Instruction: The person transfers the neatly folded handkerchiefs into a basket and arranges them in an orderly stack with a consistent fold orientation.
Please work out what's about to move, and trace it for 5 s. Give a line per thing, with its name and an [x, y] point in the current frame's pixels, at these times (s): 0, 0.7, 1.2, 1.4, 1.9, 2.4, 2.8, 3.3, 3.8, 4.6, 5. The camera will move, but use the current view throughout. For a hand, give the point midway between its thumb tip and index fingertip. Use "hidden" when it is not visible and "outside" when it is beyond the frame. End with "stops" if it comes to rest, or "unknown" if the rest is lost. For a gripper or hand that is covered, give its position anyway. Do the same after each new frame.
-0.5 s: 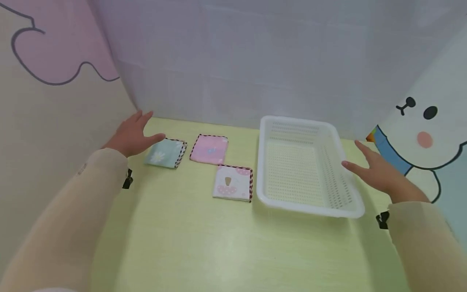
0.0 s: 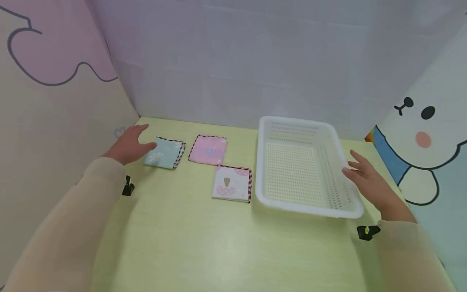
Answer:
mint green daisy handkerchief: [165, 153] [165, 153] [165, 153] [166, 153] [168, 153] [169, 154] [170, 153] [170, 152] [174, 154] [191, 148] [210, 150]
left hand: [151, 134] [153, 141] [156, 149] [157, 152] [158, 155] [159, 152] [161, 149] [161, 147] [166, 147] [183, 142] [201, 144]

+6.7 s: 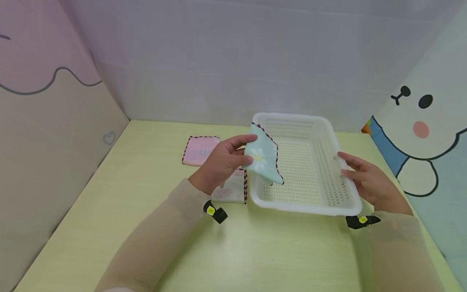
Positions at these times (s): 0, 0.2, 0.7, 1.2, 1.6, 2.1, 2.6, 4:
mint green daisy handkerchief: [263, 155] [271, 157] [281, 153] [286, 155] [293, 159] [297, 169] [307, 174] [295, 188]
left hand: [254, 149] [262, 151] [275, 147] [283, 145] [290, 150] [297, 160] [305, 166] [296, 171]

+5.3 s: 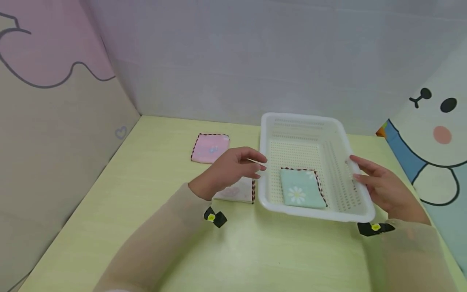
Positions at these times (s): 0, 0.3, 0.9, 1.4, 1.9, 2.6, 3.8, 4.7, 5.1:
white patterned handkerchief: [236, 189] [236, 189] [236, 189] [236, 189] [235, 184] [236, 184] [240, 180] [239, 171] [236, 167]
left hand: [261, 164] [245, 165] [221, 171] [221, 173] [222, 178] [223, 174] [231, 172] [228, 163] [224, 159]

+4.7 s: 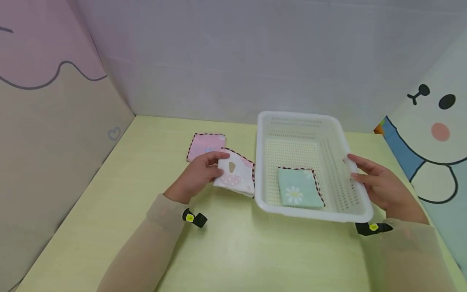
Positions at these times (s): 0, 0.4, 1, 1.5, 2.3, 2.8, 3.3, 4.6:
white patterned handkerchief: [235, 173] [232, 169] [232, 167] [236, 163] [255, 158] [266, 165] [275, 168] [299, 159]
left hand: [225, 164] [220, 160] [220, 158] [225, 155] [244, 150] [255, 156] [262, 157] [290, 149]

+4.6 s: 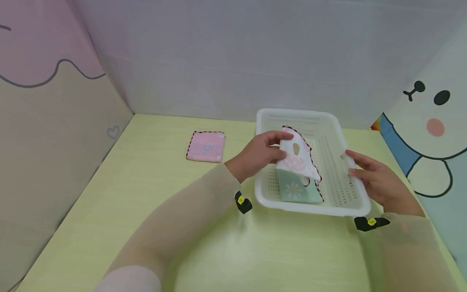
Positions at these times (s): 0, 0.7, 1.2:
white patterned handkerchief: [298, 156] [297, 143] [305, 137]
left hand: [289, 146] [291, 133] [297, 127]

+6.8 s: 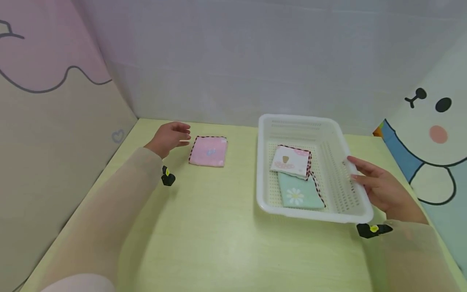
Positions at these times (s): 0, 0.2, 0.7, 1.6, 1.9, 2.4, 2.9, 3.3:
left hand: [188, 132] [188, 131] [186, 136] [193, 144] [195, 146] [200, 152] [202, 148] [204, 146]

